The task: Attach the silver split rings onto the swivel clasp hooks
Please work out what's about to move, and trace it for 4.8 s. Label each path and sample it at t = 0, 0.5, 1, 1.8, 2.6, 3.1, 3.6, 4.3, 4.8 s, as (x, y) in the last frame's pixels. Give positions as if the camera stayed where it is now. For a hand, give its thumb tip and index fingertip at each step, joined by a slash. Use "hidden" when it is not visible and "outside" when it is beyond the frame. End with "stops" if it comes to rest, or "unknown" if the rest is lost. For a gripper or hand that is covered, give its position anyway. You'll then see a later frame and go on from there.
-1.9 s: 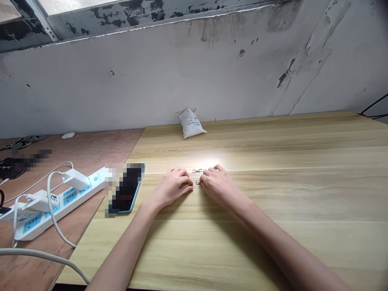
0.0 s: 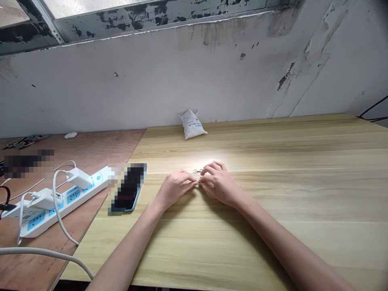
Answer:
left hand: (197, 182)/(197, 184) (196, 180)/(200, 180) (193, 177)/(192, 179) (192, 180)/(191, 183) (191, 181)/(191, 186) (191, 183)/(191, 186) (192, 183)/(191, 186) (193, 185)/(192, 186) (193, 189)/(197, 185)
right hand: (200, 182)/(200, 185) (199, 180)/(197, 182) (201, 176)/(198, 176) (205, 180)/(206, 184) (203, 179)/(203, 183) (202, 181)/(203, 182) (201, 181)/(202, 183) (203, 180)/(204, 185) (200, 183)/(197, 185)

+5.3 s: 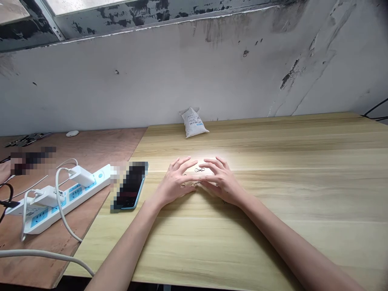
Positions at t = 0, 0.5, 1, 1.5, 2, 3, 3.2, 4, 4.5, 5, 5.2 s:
silver swivel clasp: (198, 184) (200, 180) (199, 181) (199, 183) (201, 182) (200, 182) (201, 182) (202, 182) (204, 173) stops
silver split ring: (196, 184) (196, 181) (196, 181) (196, 184) (198, 183) (197, 182) (198, 182) (199, 183) (203, 177) (208, 168) (208, 168)
left hand: (195, 186)/(201, 180) (194, 182)/(198, 181) (197, 183)/(194, 184) (197, 185)/(199, 178) (197, 187)/(197, 186) (197, 183)/(195, 184) (198, 184)/(195, 184) (199, 188)/(196, 186) (188, 178)/(187, 170) (185, 177)/(185, 179) (186, 175)/(186, 176)
right hand: (202, 181)/(197, 181) (203, 181)/(200, 182) (203, 181)/(201, 184) (204, 182)/(200, 184) (205, 180)/(204, 183) (205, 180)/(202, 183) (205, 181)/(202, 184) (205, 181)/(202, 183) (207, 174)/(202, 169) (229, 174)/(224, 174) (223, 176)/(225, 183)

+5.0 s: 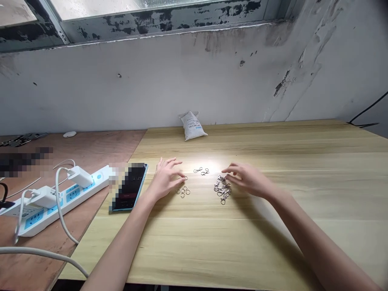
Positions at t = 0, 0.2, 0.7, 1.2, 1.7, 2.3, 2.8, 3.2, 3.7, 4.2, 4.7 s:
silver swivel clasp: (221, 179) (219, 178) (218, 174) (200, 176) (199, 178) (199, 179) (199, 179) (200, 182) (203, 177) stops
silver split ring: (186, 179) (186, 177) (191, 176) (192, 179) (196, 180) (198, 180) (198, 180) (198, 183) (202, 180) (201, 177) (201, 177)
left hand: (185, 179)/(185, 180) (185, 177)/(186, 178) (189, 178)/(193, 178) (192, 181)/(191, 181) (194, 181)/(193, 184) (197, 182)/(196, 183) (197, 179)/(196, 179) (197, 184)/(196, 184) (189, 180)/(189, 174) (186, 176)/(185, 181) (190, 179)/(190, 181)
right hand: (227, 176)/(223, 175) (221, 178)/(223, 184) (221, 170)/(221, 177) (201, 178)/(202, 179) (201, 177)/(199, 179) (201, 181)/(197, 177) (199, 181)/(194, 182) (199, 186)/(198, 189) (207, 177)/(206, 180) (228, 175)/(229, 178) (233, 176)/(236, 180)

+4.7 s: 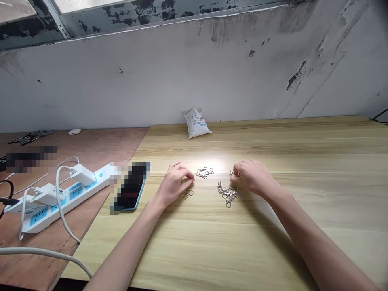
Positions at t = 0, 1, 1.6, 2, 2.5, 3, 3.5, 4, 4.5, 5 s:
silver swivel clasp: (232, 174) (220, 174) (209, 178) (203, 182) (202, 182) (202, 182) (201, 183) (201, 183) (203, 181) (203, 181)
right hand: (238, 176)/(242, 181) (224, 172)/(224, 176) (211, 178)/(210, 181) (208, 179)/(208, 182) (208, 180)/(208, 183) (209, 179)/(210, 183) (207, 180)/(206, 181) (207, 182)/(208, 186) stops

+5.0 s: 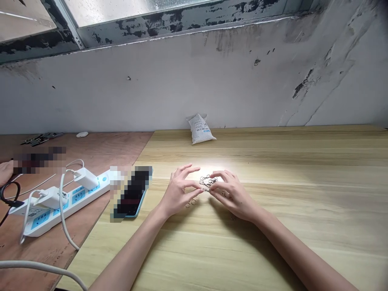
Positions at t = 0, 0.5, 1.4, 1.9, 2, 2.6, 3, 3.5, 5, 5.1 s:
silver swivel clasp: (207, 189) (208, 191) (214, 183) (214, 183) (214, 183) (214, 183) (214, 183) hidden hidden hidden
silver swivel clasp: hidden hidden hidden (224, 196) (224, 196) (220, 190) (218, 194) (215, 192) (208, 189) (207, 188)
silver split ring: hidden hidden (184, 189) (182, 188) (184, 186) (196, 187) (197, 190) (201, 191) stops
left hand: (202, 191)/(202, 192) (202, 191)/(205, 192) (180, 185)/(178, 184) (183, 185)/(181, 186) (184, 182)/(184, 183) (195, 186)/(198, 188) (195, 190)/(197, 192) (201, 192)/(203, 191) stops
right hand: (212, 191)/(210, 194) (212, 190)/(211, 195) (220, 181)/(216, 182) (228, 188)/(232, 194) (224, 193)/(233, 197) (224, 189)/(222, 194) (224, 192)/(223, 196) (218, 190)/(217, 197) (212, 188)/(211, 191) (211, 189)/(210, 191)

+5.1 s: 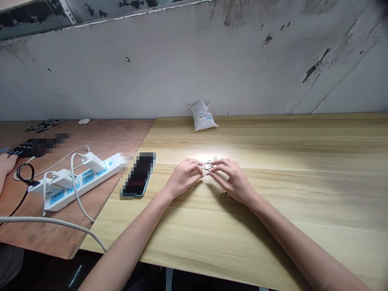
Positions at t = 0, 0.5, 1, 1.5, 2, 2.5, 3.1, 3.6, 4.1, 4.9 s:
silver split ring: (204, 174) (206, 176) (205, 178) (208, 178) (206, 178) (204, 177) (203, 175) (203, 176) (204, 174) (208, 182)
left hand: (203, 176)/(203, 176) (205, 179)/(205, 179) (205, 180)/(203, 179) (208, 179)/(205, 178) (209, 177)/(206, 177) (206, 179)/(202, 175) (202, 175)/(201, 176) (203, 173)/(201, 175) (204, 172)/(203, 175) (195, 181)/(194, 184)
right hand: (212, 173)/(210, 175) (213, 172)/(211, 173) (211, 174)/(209, 176) (207, 179)/(207, 176) (208, 175)/(205, 174) (208, 177)/(201, 174) (208, 177)/(206, 179) (209, 174)/(204, 180) (210, 173)/(206, 176) (241, 180)/(240, 181)

